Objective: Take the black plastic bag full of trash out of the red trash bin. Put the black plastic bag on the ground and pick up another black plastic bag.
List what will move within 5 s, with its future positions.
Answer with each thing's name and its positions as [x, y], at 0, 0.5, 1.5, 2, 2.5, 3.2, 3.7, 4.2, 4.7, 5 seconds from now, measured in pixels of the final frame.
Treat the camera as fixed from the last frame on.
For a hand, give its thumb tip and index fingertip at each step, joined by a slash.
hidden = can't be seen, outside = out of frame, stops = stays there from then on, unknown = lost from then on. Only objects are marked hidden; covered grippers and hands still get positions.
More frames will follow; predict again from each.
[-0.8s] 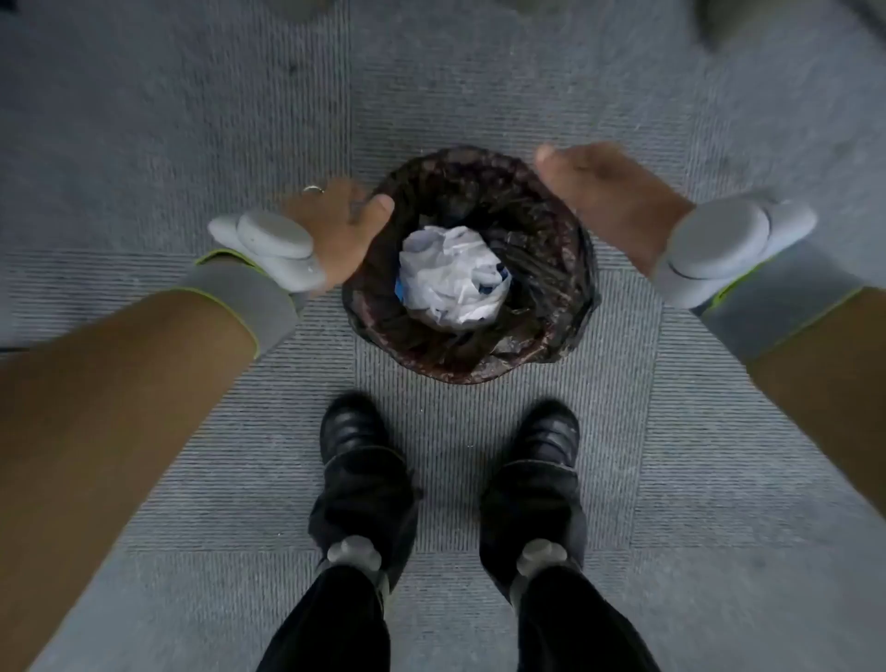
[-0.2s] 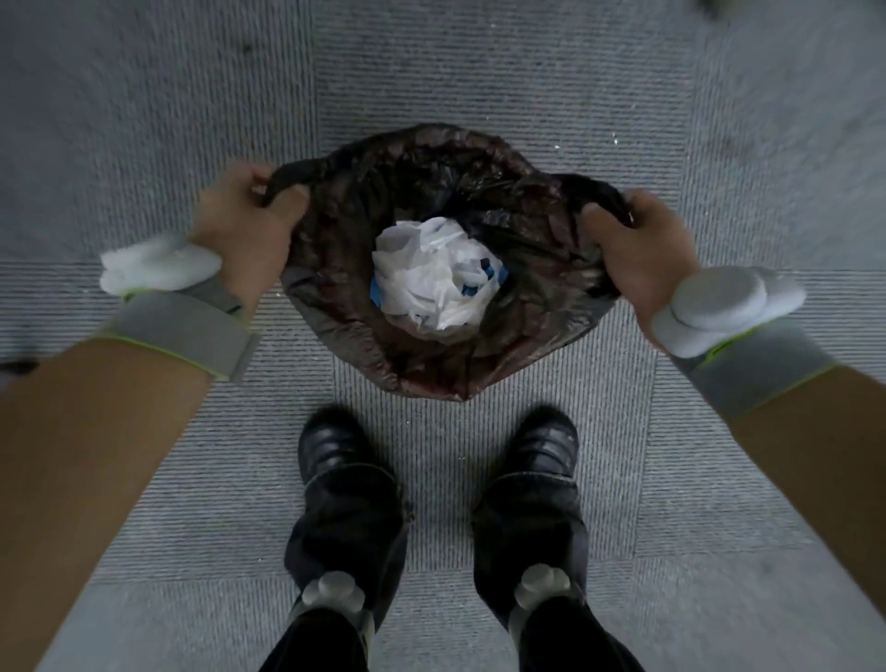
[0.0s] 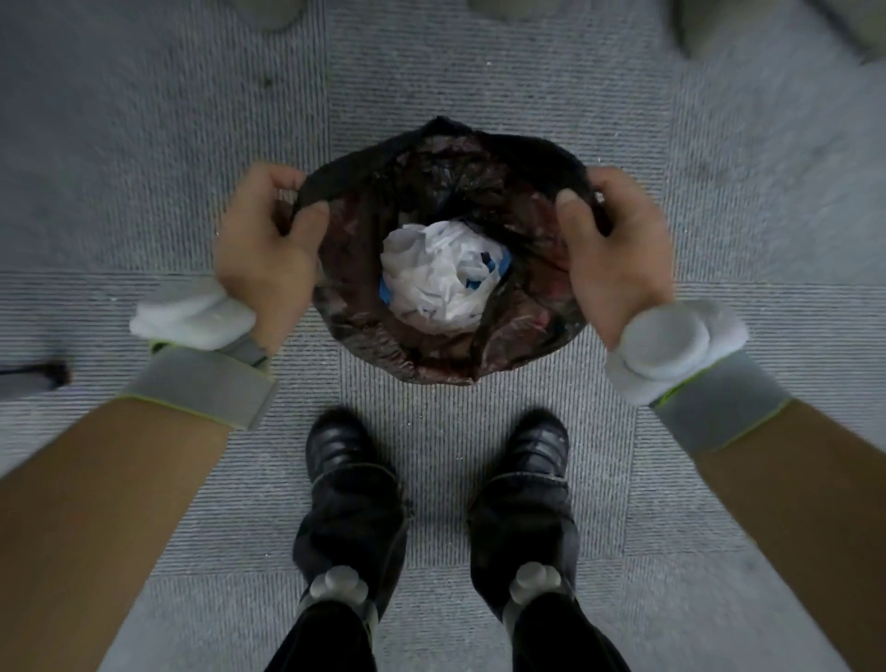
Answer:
black plastic bag full of trash: [446, 252] [426, 228] [401, 370] [467, 368] [492, 201] [700, 272] [705, 323] [730, 296] stops
left hand: [318, 196]/[313, 191] [220, 165]/[213, 158] [447, 379]/[469, 351] [421, 347]/[411, 251] [635, 319]/[645, 306] [674, 294]/[623, 201] [768, 391]/[729, 350] [502, 313]/[503, 297] unknown
right hand: [570, 186]/[557, 181] [647, 138]/[617, 132] [344, 301]/[356, 347] [326, 261]/[288, 299] [468, 210]/[445, 134] [800, 200]/[782, 211] [803, 327]/[779, 315] [690, 334]/[650, 273] unknown

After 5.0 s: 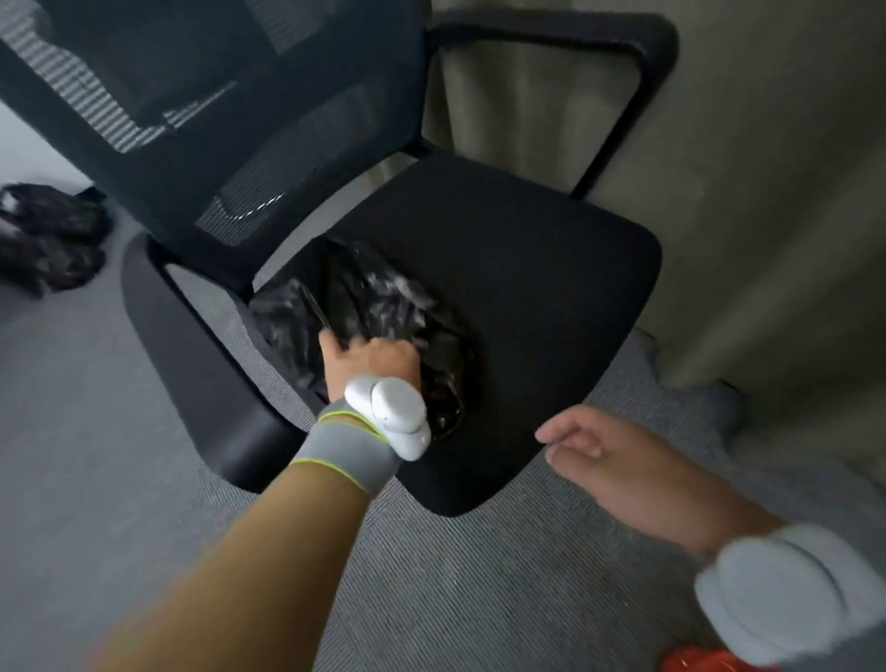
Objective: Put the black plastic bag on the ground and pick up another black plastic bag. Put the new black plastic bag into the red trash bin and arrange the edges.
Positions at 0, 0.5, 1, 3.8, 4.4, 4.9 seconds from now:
empty black plastic bag: [367, 321] [653, 474] outside outside outside outside
left hand: [409, 375]/[398, 349] [757, 602]/[773, 578] outside [702, 635]/[683, 647] outside outside
right hand: [543, 442]/[528, 433] [736, 499]/[735, 489] outside outside outside outside

